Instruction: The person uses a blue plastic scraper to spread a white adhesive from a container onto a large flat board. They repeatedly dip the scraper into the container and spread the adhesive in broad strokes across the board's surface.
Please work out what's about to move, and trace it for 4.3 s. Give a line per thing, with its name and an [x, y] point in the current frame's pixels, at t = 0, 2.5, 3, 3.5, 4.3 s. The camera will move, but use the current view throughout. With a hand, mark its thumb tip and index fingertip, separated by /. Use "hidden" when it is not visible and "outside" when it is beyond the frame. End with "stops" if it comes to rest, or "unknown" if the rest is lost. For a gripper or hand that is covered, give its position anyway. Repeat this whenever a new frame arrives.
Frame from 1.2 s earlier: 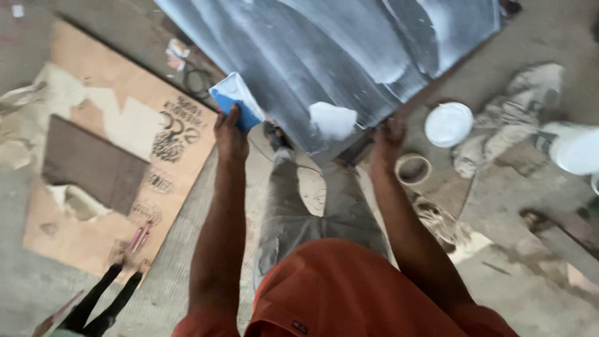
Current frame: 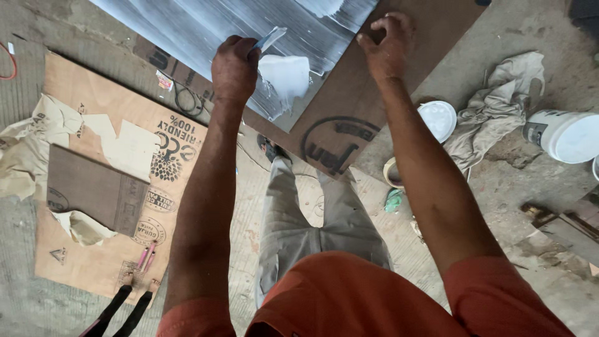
blue plastic scraper: [269, 40] [306, 143] [377, 111] [406, 129] [346, 102]
grey adhesive-coated sheet: [257, 33] hidden [265, 64] [263, 60] [260, 53]
left hand: [258, 45]/[257, 39] [297, 153]/[301, 142] [375, 125]/[375, 114] [397, 144]/[398, 130] [330, 103]/[331, 97]

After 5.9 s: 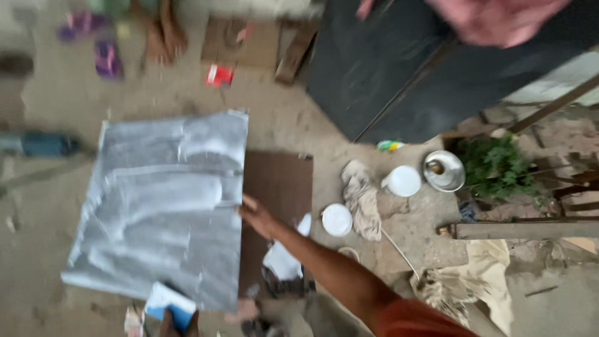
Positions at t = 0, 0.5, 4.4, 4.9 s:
blue plastic scraper: [170, 305] [175, 261] outside outside
grey adhesive-coated sheet: [164, 206] [235, 179] hidden hidden
left hand: [173, 282]/[178, 276] [178, 243]/[179, 236] outside outside
right hand: [230, 205]/[226, 190] [298, 222]/[297, 208] outside unknown

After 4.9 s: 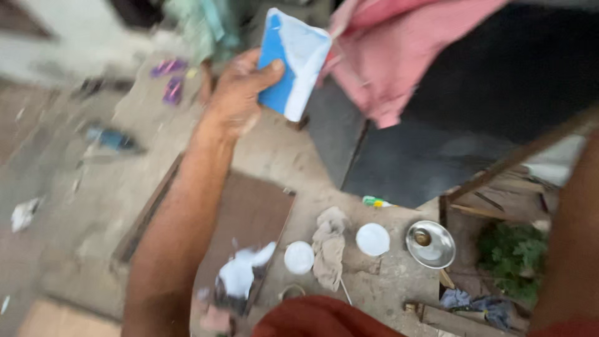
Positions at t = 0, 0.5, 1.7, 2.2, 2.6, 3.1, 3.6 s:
blue plastic scraper: [292, 64] [196, 228] [189, 254] [221, 286] [283, 272] [159, 256] [212, 279]
left hand: [281, 64]/[291, 54] [193, 233]/[195, 230] [195, 259]/[189, 253] [214, 299]/[214, 295] [279, 285]/[281, 281] [159, 258]/[153, 258] [210, 282]/[201, 285]

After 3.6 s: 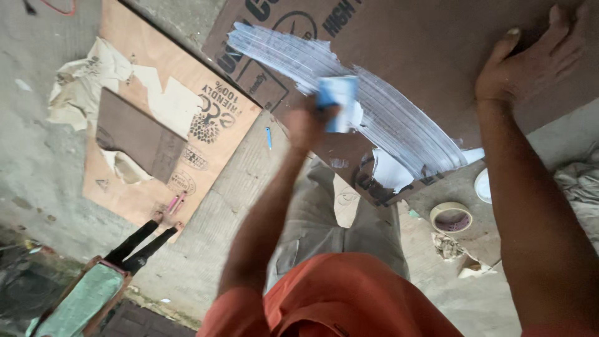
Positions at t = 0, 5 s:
blue plastic scraper: [337, 103] [248, 131]
left hand: [334, 109]/[319, 103] [260, 136]/[257, 137]

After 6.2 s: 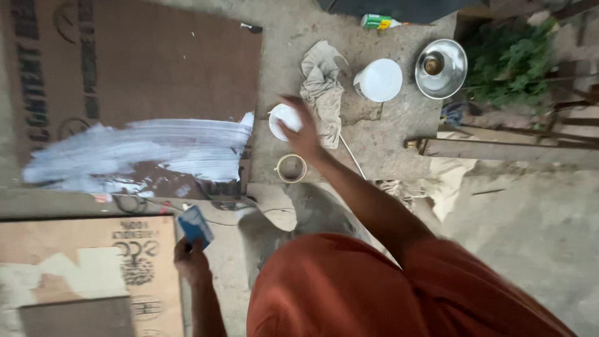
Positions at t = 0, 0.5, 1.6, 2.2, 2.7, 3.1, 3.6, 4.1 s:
blue plastic scraper: [195, 227] [187, 208] [133, 244] outside outside [64, 290] [133, 256] [133, 194]
white adhesive tub: [379, 81] [383, 80] [251, 89] [71, 255] [29, 308] outside [106, 308] [195, 130]
left hand: [198, 238]/[192, 236] [196, 223]/[192, 220] [181, 250]/[141, 251] outside outside [98, 310]/[89, 296] [132, 265]/[139, 243] [126, 210]/[137, 205]
right hand: [273, 112]/[279, 86] [354, 91]/[392, 64] [262, 98]/[270, 53] [19, 179]/outside [72, 210]/outside [126, 241]/[30, 270] [163, 207]/[118, 235] [251, 116]/[224, 78]

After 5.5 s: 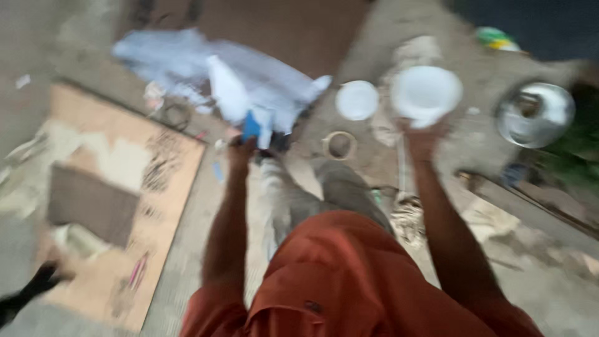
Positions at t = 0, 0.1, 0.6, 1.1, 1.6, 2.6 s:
blue plastic scraper: [256, 126] [254, 135] [222, 143] [206, 118] [203, 99] [115, 68]
white adhesive tub: [426, 95] [447, 97] [467, 105] [460, 112] [460, 112] hidden
left hand: [256, 133]/[254, 139] [251, 141]/[249, 148] [220, 152]/[219, 153] [209, 129]/[200, 124] [204, 106]/[196, 106] [110, 77]/[105, 78]
right hand: [397, 116]/[447, 97] [414, 112]/[471, 101] [434, 107]/[479, 102] [382, 116]/[389, 109] outside [326, 5]/outside

